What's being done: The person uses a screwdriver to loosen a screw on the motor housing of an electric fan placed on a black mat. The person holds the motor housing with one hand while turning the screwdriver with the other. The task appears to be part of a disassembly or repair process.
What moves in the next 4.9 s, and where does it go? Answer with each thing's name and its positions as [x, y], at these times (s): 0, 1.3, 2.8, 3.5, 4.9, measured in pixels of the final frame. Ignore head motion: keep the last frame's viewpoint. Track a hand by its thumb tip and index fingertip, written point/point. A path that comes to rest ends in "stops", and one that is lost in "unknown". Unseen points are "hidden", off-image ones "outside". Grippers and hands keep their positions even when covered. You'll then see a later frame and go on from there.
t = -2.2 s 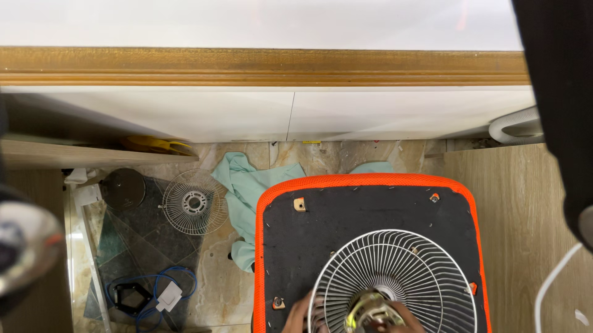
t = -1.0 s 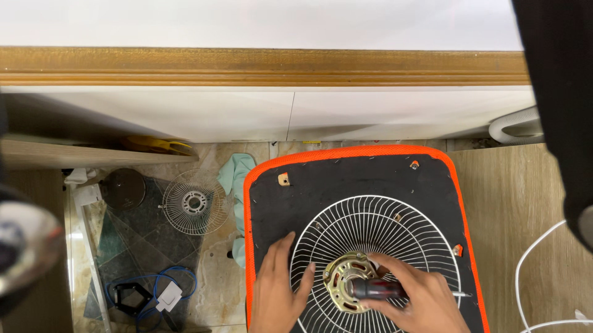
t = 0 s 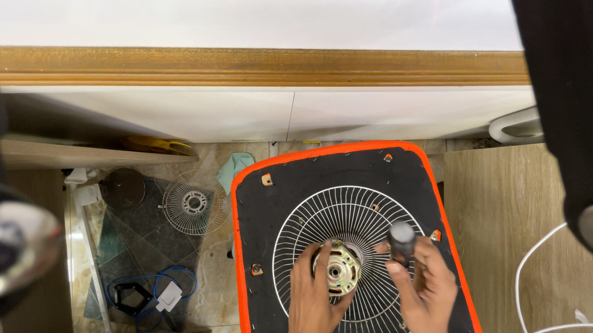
brass-colored metal fan motor: [336, 268] [326, 256] stops
black and red screwdriver: [401, 244] [427, 276] [370, 263] [388, 260] [396, 269]
left hand: [352, 292]/[325, 240] [345, 267]/[316, 231] [351, 268]/[337, 231] [350, 267]/[339, 236] [350, 270]/[340, 236]
right hand: [388, 261]/[395, 242] [405, 275]/[425, 259] [355, 266]/[359, 247] [369, 273]/[375, 249] [363, 271]/[378, 246]

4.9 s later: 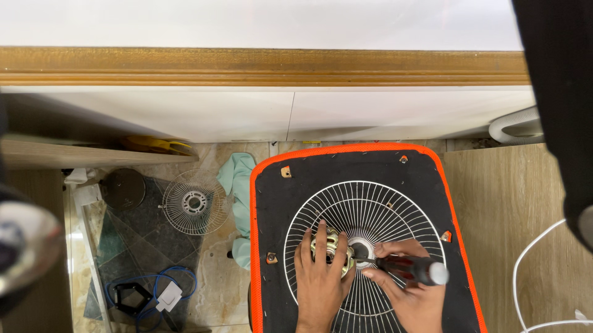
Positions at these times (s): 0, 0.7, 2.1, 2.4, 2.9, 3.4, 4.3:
black and red screwdriver: [399, 266] [394, 269] [388, 265] [389, 266] [382, 270] [382, 275] [383, 265]
right hand: [366, 268]/[381, 243] [370, 272]/[378, 249] [376, 275]/[378, 252] [369, 280]/[372, 257] [354, 268]/[374, 252] [360, 276]/[370, 257] [363, 273]/[364, 250]

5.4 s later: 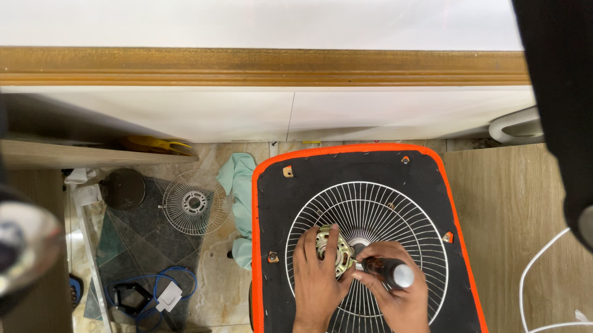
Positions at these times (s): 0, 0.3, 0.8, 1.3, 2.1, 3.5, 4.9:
brass-colored metal fan motor: [334, 253] [333, 252] [333, 252] [323, 232] [329, 238] [327, 231] [326, 230]
black and red screwdriver: [381, 268] [385, 263] [387, 267] [378, 247] [412, 243] [410, 241] [411, 237]
left hand: [354, 267]/[333, 227] [353, 265]/[333, 227] [353, 266]/[334, 228] [344, 244]/[324, 208] [342, 252]/[326, 216] [350, 241]/[321, 208] [346, 245]/[327, 208]
right hand: [354, 275]/[365, 250] [362, 268]/[372, 246] [357, 272]/[370, 249] [356, 253]/[357, 235] [390, 250]/[401, 229] [381, 249]/[392, 225] [389, 241]/[398, 219]

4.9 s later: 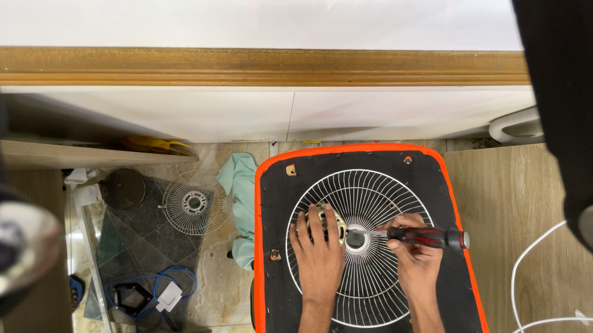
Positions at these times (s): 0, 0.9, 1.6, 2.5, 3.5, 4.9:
left hand: [345, 244]/[325, 207] [329, 238]/[323, 205] [329, 235]/[324, 205] [334, 240]/[324, 206] [347, 242]/[331, 207] [347, 245]/[316, 207]
right hand: [387, 240]/[395, 218] [388, 240]/[399, 216] [390, 237]/[401, 215] [387, 241]/[403, 216] [387, 241]/[402, 217] [394, 242]/[408, 218]

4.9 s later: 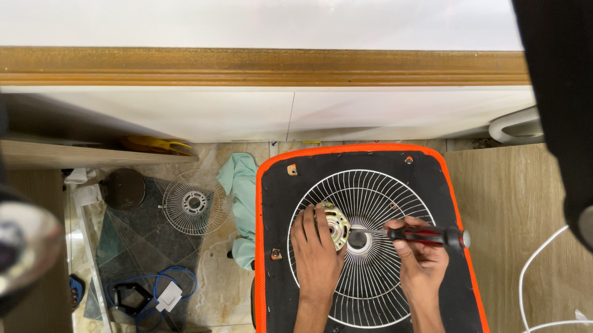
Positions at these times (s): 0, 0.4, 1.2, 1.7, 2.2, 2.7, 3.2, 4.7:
brass-colored metal fan motor: [328, 228] [328, 228] [329, 228] [329, 227] [328, 228] [328, 227] [327, 227] [343, 234]
black and red screwdriver: [410, 234] [413, 240] [411, 240] [413, 238] [413, 234] [410, 226] [409, 242] [422, 228]
left hand: [347, 245]/[316, 207] [348, 244]/[316, 207] [345, 248]/[317, 207] [346, 247]/[317, 206] [346, 246]/[317, 207] [345, 247]/[317, 206] [345, 245]/[317, 206] [357, 255]/[346, 216]
right hand: [394, 241]/[408, 218] [389, 240]/[403, 220] [389, 239]/[402, 219] [387, 240]/[402, 217] [390, 244]/[406, 215] [392, 239]/[406, 213] [382, 241]/[395, 221] [406, 227]/[410, 214]

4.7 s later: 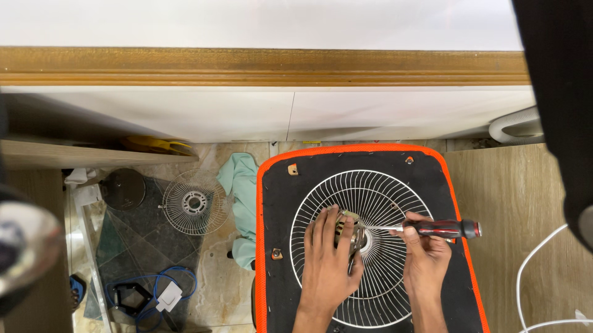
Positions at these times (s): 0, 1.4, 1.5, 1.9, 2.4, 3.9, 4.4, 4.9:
brass-colored metal fan motor: [344, 235] [339, 261] [340, 265] [335, 259] [331, 252] stops
black and red screwdriver: [423, 228] [421, 240] [422, 241] [413, 242] [403, 238] [407, 233] [406, 240] [401, 236]
left hand: [358, 256]/[347, 216] [354, 272]/[333, 253] [356, 275]/[335, 258] [351, 264]/[329, 235] [348, 258]/[322, 233] [347, 261]/[322, 230] stops
right hand: [407, 228]/[411, 215] [417, 242]/[412, 230] [420, 243]/[414, 230] [408, 248]/[412, 231] [403, 239]/[407, 229] [412, 244]/[414, 223] [403, 242]/[411, 227] [414, 239]/[413, 219]

